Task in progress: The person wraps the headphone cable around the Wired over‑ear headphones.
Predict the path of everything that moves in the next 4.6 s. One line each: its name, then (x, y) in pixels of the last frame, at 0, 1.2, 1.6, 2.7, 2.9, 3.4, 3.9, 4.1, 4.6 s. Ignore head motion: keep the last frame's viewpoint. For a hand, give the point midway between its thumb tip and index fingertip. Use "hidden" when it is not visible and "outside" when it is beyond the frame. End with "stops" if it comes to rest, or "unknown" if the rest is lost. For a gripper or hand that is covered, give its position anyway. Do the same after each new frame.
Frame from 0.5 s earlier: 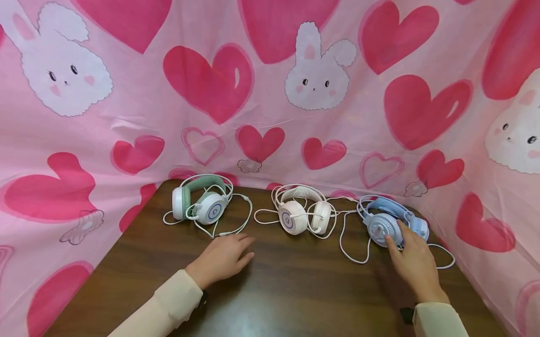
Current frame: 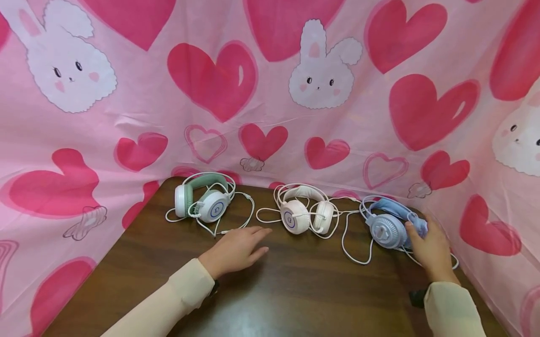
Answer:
light blue wired over-ear headphones: (395, 224) (397, 223) (398, 223) (387, 219) (381, 223) (359, 229) (339, 232) (331, 233) (314, 237)
left hand: (270, 241) (279, 241) (279, 239) (282, 234) (283, 234) (289, 224) (288, 216) (285, 212) (277, 208)
right hand: (422, 219) (424, 225) (429, 226) (420, 221) (418, 223) (396, 221) (376, 220) (367, 220) (346, 220)

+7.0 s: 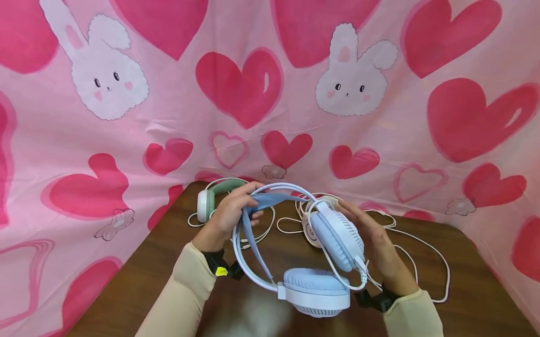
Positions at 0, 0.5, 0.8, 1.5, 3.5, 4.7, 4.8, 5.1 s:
light blue wired over-ear headphones: (302, 249) (316, 270) (326, 283) (327, 285) (311, 203) (282, 188) stops
left hand: (262, 199) (279, 214) (289, 225) (289, 226) (253, 188) (234, 178) stops
right hand: (356, 216) (354, 224) (365, 236) (373, 232) (306, 240) (298, 255) stops

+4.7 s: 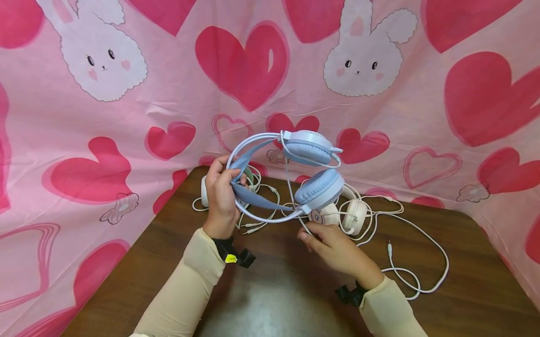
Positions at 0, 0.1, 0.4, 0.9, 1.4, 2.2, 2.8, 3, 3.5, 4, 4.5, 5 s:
light blue wired over-ear headphones: (287, 175) (287, 175) (285, 178) (287, 185) (293, 199) (294, 232) (313, 250) (317, 255) (317, 258) (317, 259) (321, 270) (327, 274)
left hand: (236, 164) (237, 164) (239, 162) (247, 164) (260, 172) (281, 192) (300, 208) (303, 211) (303, 215) (303, 217) (302, 217) (299, 213)
right hand: (303, 243) (303, 243) (304, 244) (308, 247) (315, 256) (323, 255) (340, 256) (345, 256) (352, 253) (354, 250) (364, 255) (369, 246)

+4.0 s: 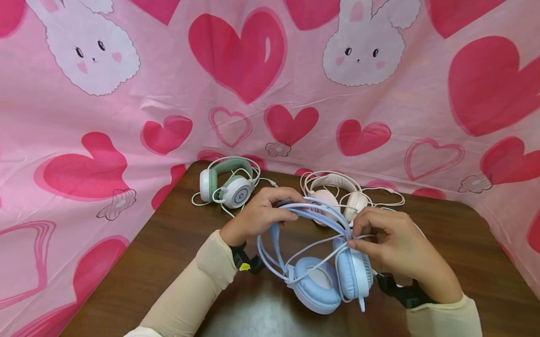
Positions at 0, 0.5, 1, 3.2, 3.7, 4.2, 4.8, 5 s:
light blue wired over-ear headphones: (316, 255) (321, 265) (326, 270) (334, 215) (330, 198) (323, 186) (313, 180) (309, 176)
left hand: (301, 212) (301, 212) (297, 208) (270, 176) (265, 171) (259, 169) (253, 168) (251, 166)
right hand: (354, 245) (364, 250) (369, 241) unknown

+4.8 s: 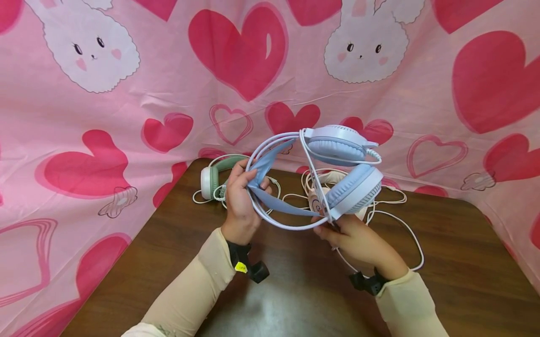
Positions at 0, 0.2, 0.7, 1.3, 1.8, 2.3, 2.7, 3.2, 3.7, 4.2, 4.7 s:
light blue wired over-ear headphones: (314, 178) (311, 174) (306, 174) (297, 171) (293, 174) (291, 175) (285, 173) (300, 186) (310, 199) (310, 216) (310, 229)
left hand: (254, 166) (252, 165) (250, 163) (245, 160) (248, 160) (250, 160) (254, 160) (265, 168) (277, 176) (287, 186) (295, 198)
right hand: (315, 231) (317, 236) (316, 236) (313, 239) (316, 242) (322, 246) (331, 246) (340, 244) (346, 247) stops

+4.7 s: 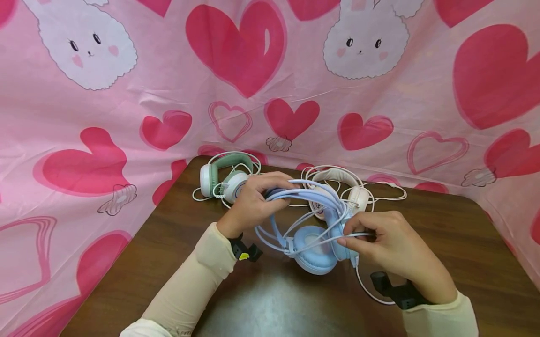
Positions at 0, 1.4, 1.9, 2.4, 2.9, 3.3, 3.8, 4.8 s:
light blue wired over-ear headphones: (309, 227) (311, 245) (314, 254) (321, 267) (326, 276) (329, 278) (331, 271) (341, 243)
left hand: (294, 195) (295, 209) (295, 214) (296, 221) (301, 227) (296, 222) (290, 211) (279, 185)
right hand: (345, 244) (352, 239) (357, 240) (361, 242) (362, 245) (358, 245) (358, 240) unknown

